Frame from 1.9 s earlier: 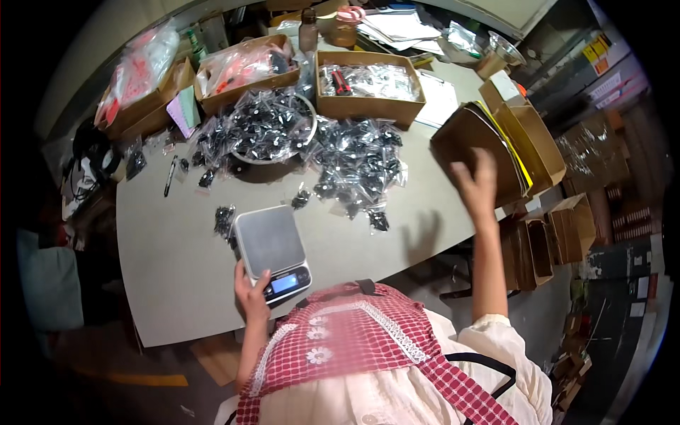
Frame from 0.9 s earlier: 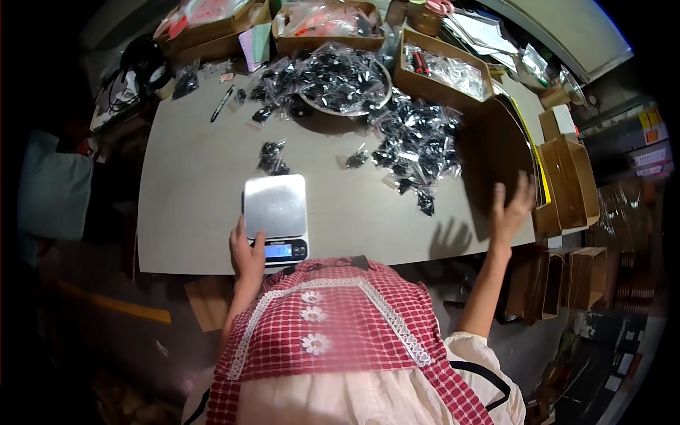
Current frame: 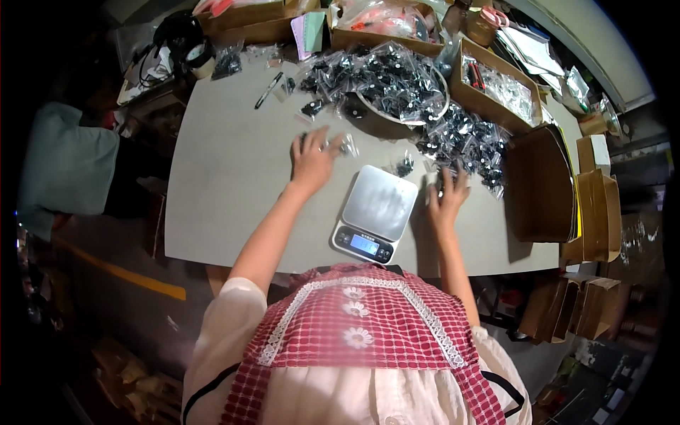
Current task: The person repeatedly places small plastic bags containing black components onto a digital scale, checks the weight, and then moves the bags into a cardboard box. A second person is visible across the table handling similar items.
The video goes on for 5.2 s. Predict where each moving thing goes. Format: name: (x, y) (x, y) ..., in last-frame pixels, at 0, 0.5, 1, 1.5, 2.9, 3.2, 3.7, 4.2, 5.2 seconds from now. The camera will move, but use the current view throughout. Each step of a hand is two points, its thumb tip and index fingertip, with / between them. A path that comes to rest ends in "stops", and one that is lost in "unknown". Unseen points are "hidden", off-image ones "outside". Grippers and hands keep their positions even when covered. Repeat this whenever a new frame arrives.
digital scale: (375, 214) (355, 203) (341, 194) (354, 189) stops
small bag of black parts: (404, 166) (404, 166) (420, 172) (388, 186) (364, 182) (343, 164) (313, 171) (324, 170) (327, 175)
small bag of black parts: (307, 140) (258, 146) (254, 152) stops
small bag of black parts: (344, 146) (290, 144) (284, 145) stops
left hand: (334, 153)/(342, 135) (284, 153)/(282, 136) (331, 232)/(318, 201) (314, 158)/(314, 149) (365, 186)/(369, 170) (342, 157)/(339, 154) (310, 156)/(311, 158) (319, 156)/(321, 158) (325, 163)/(326, 163)
right hand: (430, 186)/(443, 166) (367, 204)/(372, 177) (412, 189)/(411, 171) (396, 184)/(397, 164) (395, 237)/(383, 220) (397, 232)/(385, 218) (429, 221)/(423, 201) (412, 228)/(406, 207) (413, 223)/(408, 206)

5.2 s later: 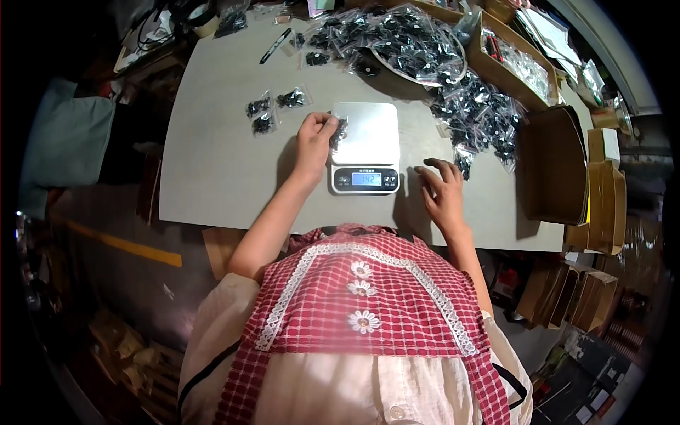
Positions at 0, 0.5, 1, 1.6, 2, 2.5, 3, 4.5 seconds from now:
small bag of black parts: (337, 131) (337, 131) (336, 132) (337, 135) (333, 134) (362, 125) (360, 129) (333, 123)
left hand: (334, 119)/(335, 120) (333, 120)/(334, 121) (332, 119)/(334, 120) (333, 123)/(334, 123) (329, 123)/(330, 123) (363, 112)/(363, 112) (361, 117)/(360, 115) (330, 112)/(332, 116)
right hand: (424, 188)/(420, 169) (406, 195)/(401, 179) (399, 181)/(404, 180) (394, 179)/(405, 176) (424, 167)/(424, 177) (436, 165)/(433, 172) (435, 164)/(433, 171) (514, 172)/(520, 154)

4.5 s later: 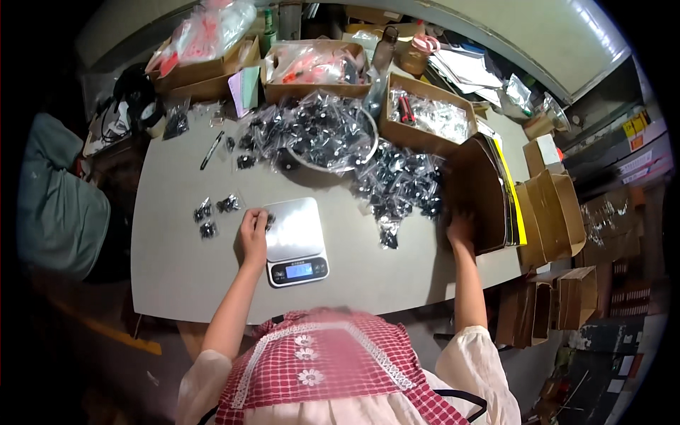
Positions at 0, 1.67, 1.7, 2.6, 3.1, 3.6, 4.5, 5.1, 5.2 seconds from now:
digital scale: (294, 241) (306, 257) (305, 258) (325, 286) stops
cardboard box with yellow tape: (483, 193) (469, 245) (468, 246) (450, 300) (485, 269) (464, 222) (422, 263) stops
small bag of black parts: (268, 221) hidden hidden hidden hidden (258, 235) (299, 264) (310, 281) (326, 296)
left hand: (263, 211)/(267, 214) (277, 232)/(271, 222) (275, 236)/(270, 225) (359, 250)/(375, 226) (391, 203)/(402, 199) (270, 224)/(257, 214) (306, 239)/(309, 233) (322, 282)/(315, 243) (331, 283)/(334, 250)
right hand: (452, 220)/(455, 202) (484, 280)/(513, 245) (485, 284)/(513, 250) (472, 343)/(504, 305) (500, 318)/(528, 286) (476, 262)/(503, 222) (436, 287)/(475, 244) (348, 286)/(348, 264) (342, 281)/(337, 269)

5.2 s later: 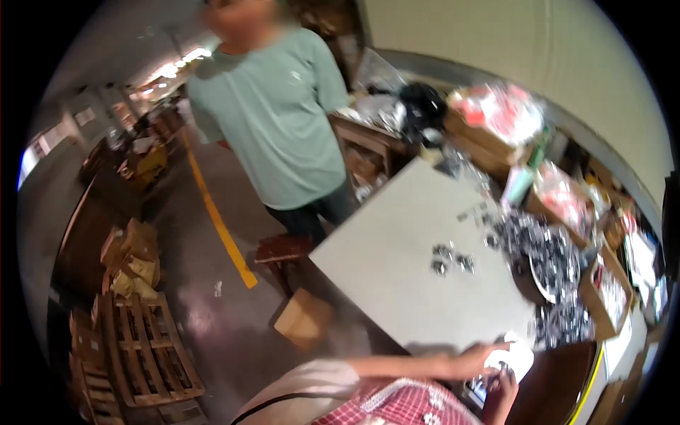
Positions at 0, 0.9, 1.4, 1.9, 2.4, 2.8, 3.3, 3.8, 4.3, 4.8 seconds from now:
digital scale: (501, 370) (501, 370) (501, 370) (501, 370) (501, 370) (501, 370) (507, 358) (497, 357) stops
small bag of black parts: (501, 369) (512, 362) (510, 359) (510, 359) (510, 359) (510, 359) (510, 359) (510, 359) (503, 327) (464, 313)
small bag of black parts: hidden hidden hidden hidden hidden hidden hidden hidden (544, 320) (511, 352)
left hand: (494, 365)/(512, 344) (467, 305)/(474, 291) (467, 305)/(474, 290) (465, 303)/(473, 289) (463, 303)/(470, 288) (462, 303)/(471, 289) (463, 304)/(472, 289) (500, 329)/(507, 311) (493, 329)/(498, 318) (457, 290)/(459, 298)
right hand: (506, 367)/(499, 359) (526, 367)/(538, 360) (495, 410)/(510, 402) (496, 416)/(505, 409) (507, 402)/(514, 395) (500, 402)/(516, 392) (484, 402)/(514, 376) (536, 362)/(548, 352) (537, 326)/(548, 320) (538, 344)/(542, 338)

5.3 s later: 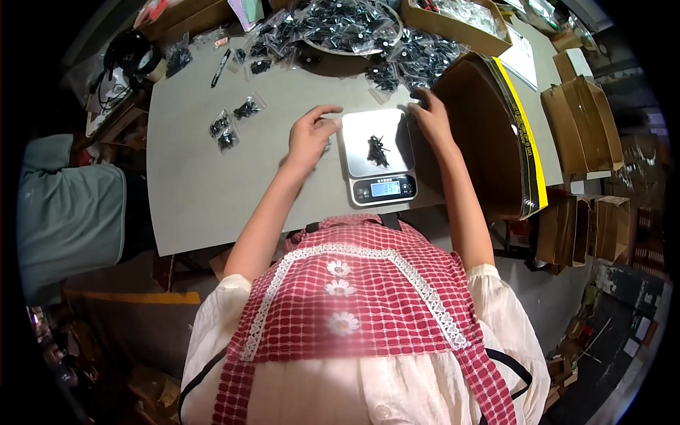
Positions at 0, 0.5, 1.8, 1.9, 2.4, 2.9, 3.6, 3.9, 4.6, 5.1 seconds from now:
small bag of black parts: (377, 151) (377, 151) (377, 151) (380, 154) (287, 148) (303, 155) hidden hidden hidden hidden
small bag of black parts: (382, 78) (382, 80) (399, 74) (398, 80) (375, 147) (375, 147) (375, 147) (373, 151) (284, 163) hidden
small bag of black parts: hidden hidden hidden hidden (395, 89) (397, 73) (417, 85) (397, 108) (372, 155) (371, 157)
small bag of black parts: hidden hidden hidden hidden hidden hidden hidden hidden (388, 73) (416, 102)
left hand: (339, 121)/(341, 111) (330, 117)/(327, 105) (367, 127)/(364, 113) (377, 137)/(374, 124) (284, 123)/(291, 121) (309, 132)/(309, 120) (356, 133)/(356, 115) (363, 155)/(367, 139) (271, 137)/(290, 127) (364, 150)/(366, 131)
right hand: (409, 104)/(412, 91) (384, 80)/(399, 80) (419, 59)/(412, 61) (419, 69)/(411, 72) (389, 90)/(403, 87) (395, 74)/(403, 67) (422, 76)/(423, 73) (405, 104)/(406, 101) (385, 69)/(395, 72) (423, 98)/(424, 106)

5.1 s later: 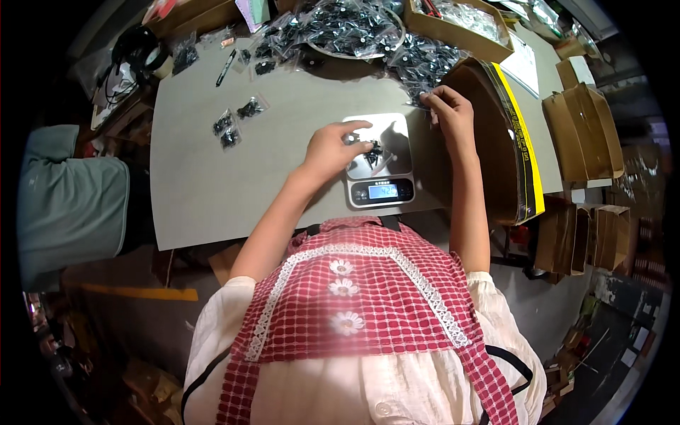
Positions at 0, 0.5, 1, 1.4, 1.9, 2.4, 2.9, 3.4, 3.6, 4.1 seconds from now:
small bag of black parts: (374, 154) (312, 160) (298, 167) hidden hidden hidden hidden hidden hidden hidden
small bag of black parts: (419, 98) (378, 142) (378, 142) (382, 140) (380, 139) (381, 142) (378, 141) (364, 151) (364, 150) (420, 102)
small bag of black parts: hidden hidden hidden hidden hidden (422, 67) (417, 94) (391, 150) stops
small bag of black parts: hidden hidden hidden (398, 75) (395, 98) (402, 97) stops
left hand: (368, 148)/(369, 130) (305, 154)/(310, 155) (299, 146)/(303, 142) (376, 131)/(379, 123) (385, 141)/(379, 126) (384, 141)/(375, 121) (377, 147)/(366, 136) (312, 150)/(305, 145) (317, 157)/(312, 156) (315, 151)/(311, 150)
right hand: (425, 96)/(426, 103) (407, 90)/(417, 87) (408, 78)/(412, 73) (405, 80)/(407, 78) (408, 84)/(416, 84) (423, 64)/(428, 60) (432, 83)/(437, 80) (417, 123)/(414, 113) (383, 147)/(369, 129) (418, 104)/(425, 95)

